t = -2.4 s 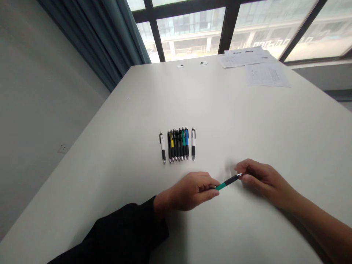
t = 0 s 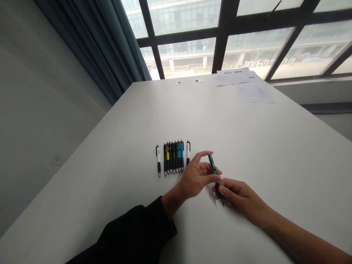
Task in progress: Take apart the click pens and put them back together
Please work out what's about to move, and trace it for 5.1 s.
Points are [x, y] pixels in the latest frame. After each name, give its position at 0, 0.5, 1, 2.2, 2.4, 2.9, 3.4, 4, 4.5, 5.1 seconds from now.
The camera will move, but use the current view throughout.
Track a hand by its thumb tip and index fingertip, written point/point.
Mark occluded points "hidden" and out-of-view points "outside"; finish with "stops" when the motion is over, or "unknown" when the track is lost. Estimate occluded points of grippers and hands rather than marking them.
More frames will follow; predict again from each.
green click pen: [216, 180] [215, 175] [250, 151] stops
white click pen barrel with black grip: [188, 155] [188, 155] [188, 155] [212, 186] [210, 185] [213, 174] [214, 175] [214, 176] stops
left hand: [223, 181]/[212, 153] [221, 180]/[203, 149] [193, 163]/[186, 162] [204, 195]/[196, 195] [204, 194]/[198, 190] [192, 177]/[196, 173] [192, 175]/[195, 174] [193, 175]/[193, 184] [192, 176]/[190, 187] [191, 175]/[187, 189]
right hand: [218, 188]/[220, 200] [222, 194]/[230, 204] [254, 165]/[259, 175] [235, 182]/[234, 184] [234, 182]/[234, 185] [237, 177]/[235, 179] [236, 176]/[236, 180] [237, 175]/[239, 184] [236, 174]/[240, 187] [236, 175]/[242, 190]

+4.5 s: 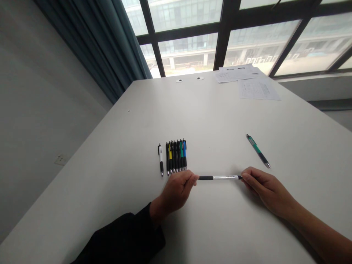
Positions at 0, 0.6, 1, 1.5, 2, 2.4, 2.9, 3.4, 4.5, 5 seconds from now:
white click pen barrel with black grip: [219, 177] [219, 178] [219, 180] [219, 180] [211, 198] [210, 195] [210, 199] [208, 198] [205, 197] [205, 197]
silver pen tip cone: hidden hidden hidden hidden [200, 177] [228, 195] stops
left hand: [196, 176]/[193, 187] [194, 175]/[190, 190] [195, 176]/[189, 191] [194, 176]/[190, 193] [208, 192]/[216, 193] [217, 198]/[218, 190] [220, 206]/[218, 198] [218, 204]/[212, 203] [215, 201]/[211, 202] [215, 201]/[211, 201]
right hand: [242, 174]/[245, 187] [241, 175]/[247, 190] [242, 175]/[246, 190] [242, 175]/[249, 194] [228, 222]/[235, 222] [229, 199]/[235, 215] [229, 200]/[234, 214] [227, 200]/[225, 205] [233, 209]/[232, 211] [229, 199]/[222, 199]

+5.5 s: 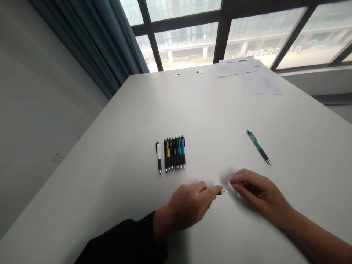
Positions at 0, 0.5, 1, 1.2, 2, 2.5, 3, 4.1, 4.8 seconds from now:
white click pen barrel with black grip: [203, 194] [204, 195] [204, 195] [204, 195] [197, 192] [196, 191] [192, 185] [212, 194] [212, 192]
thin ink refill: hidden hidden hidden hidden [237, 180] [224, 183] [216, 180] stops
left hand: [211, 198]/[220, 189] [212, 199]/[220, 190] [213, 200]/[220, 191] [213, 200]/[220, 191] [209, 193]/[208, 191] [207, 189]/[207, 186] [200, 183]/[201, 182] [214, 198]/[219, 194] [207, 188]/[213, 180]
right hand: [234, 186]/[229, 184] [232, 184]/[223, 178] [232, 186]/[222, 178] [233, 194]/[222, 189] [251, 174]/[255, 180] [240, 183]/[237, 185] [242, 178]/[244, 183] [238, 175]/[235, 178] [238, 175]/[235, 178]

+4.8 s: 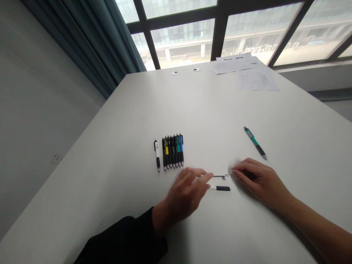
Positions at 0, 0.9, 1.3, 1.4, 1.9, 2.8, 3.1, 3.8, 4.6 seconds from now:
white click pen barrel with black grip: [211, 187] [211, 187] [211, 190] [210, 188] [204, 177] [195, 167] [198, 171] [199, 173] [211, 183]
thin ink refill: [216, 176] [216, 176] [214, 176] [214, 175] [218, 177] [229, 165] [232, 161] [234, 162] hidden
left hand: [205, 184]/[211, 176] [193, 171]/[195, 174] [210, 194]/[209, 189] [209, 191]/[208, 188] [202, 181]/[203, 178] [194, 172]/[200, 164] [197, 175]/[204, 167] [199, 177]/[205, 169] [211, 190]/[217, 181]
right hand: [235, 171]/[232, 174] [232, 183]/[224, 174] [229, 181]/[222, 177] [229, 180]/[222, 178] [230, 183]/[225, 181] [242, 168]/[240, 166] [246, 163]/[244, 160] [247, 160]/[245, 160] [234, 185]/[229, 185]

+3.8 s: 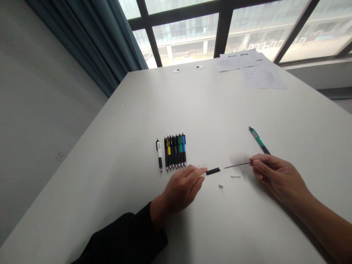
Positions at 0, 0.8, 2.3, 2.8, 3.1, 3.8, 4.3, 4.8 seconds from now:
white click pen barrel with black grip: [202, 175] [214, 185] [202, 180] [204, 180] [204, 180] [203, 180] [204, 182] [206, 182]
small pen spring: [235, 177] [235, 177] [230, 182] [230, 182] stops
left hand: [202, 179]/[208, 171] [215, 192]/[220, 183] [210, 185]/[214, 177] [211, 185]/[215, 178] [211, 185]/[215, 178] [211, 185]/[215, 178] [212, 186]/[216, 179] [215, 186]/[218, 179]
right hand: [252, 162]/[250, 161] [238, 188]/[233, 188] [239, 187]/[233, 185] [238, 187]/[234, 187] [238, 187]/[235, 187] [239, 187]/[235, 187] [238, 188]/[234, 189] [233, 193]/[229, 183]

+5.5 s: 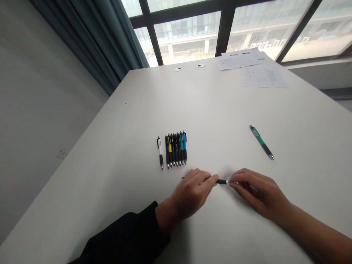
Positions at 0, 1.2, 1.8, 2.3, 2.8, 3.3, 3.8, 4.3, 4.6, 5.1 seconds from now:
white click pen barrel with black grip: [207, 180] [201, 176] [202, 177] [204, 178] [207, 179] [207, 180] [209, 182] stops
silver pen tip cone: hidden [236, 179] [231, 179] [229, 179] [228, 180] [228, 183] [231, 186] [232, 187] [232, 185] [233, 189]
left hand: [215, 183]/[219, 177] [209, 179]/[212, 173] [210, 181]/[214, 174] [211, 182]/[216, 175] [214, 182]/[218, 176] [215, 185]/[219, 178] [217, 188]/[222, 180] [217, 188]/[222, 181] stops
right hand: [235, 187]/[230, 185] [236, 181]/[237, 184] [235, 183]/[233, 182] [233, 184]/[231, 182] [232, 184]/[228, 183] [231, 186]/[228, 188] [230, 189]/[237, 199] [230, 190]/[232, 190] [230, 189]/[233, 192] [231, 187]/[238, 199]

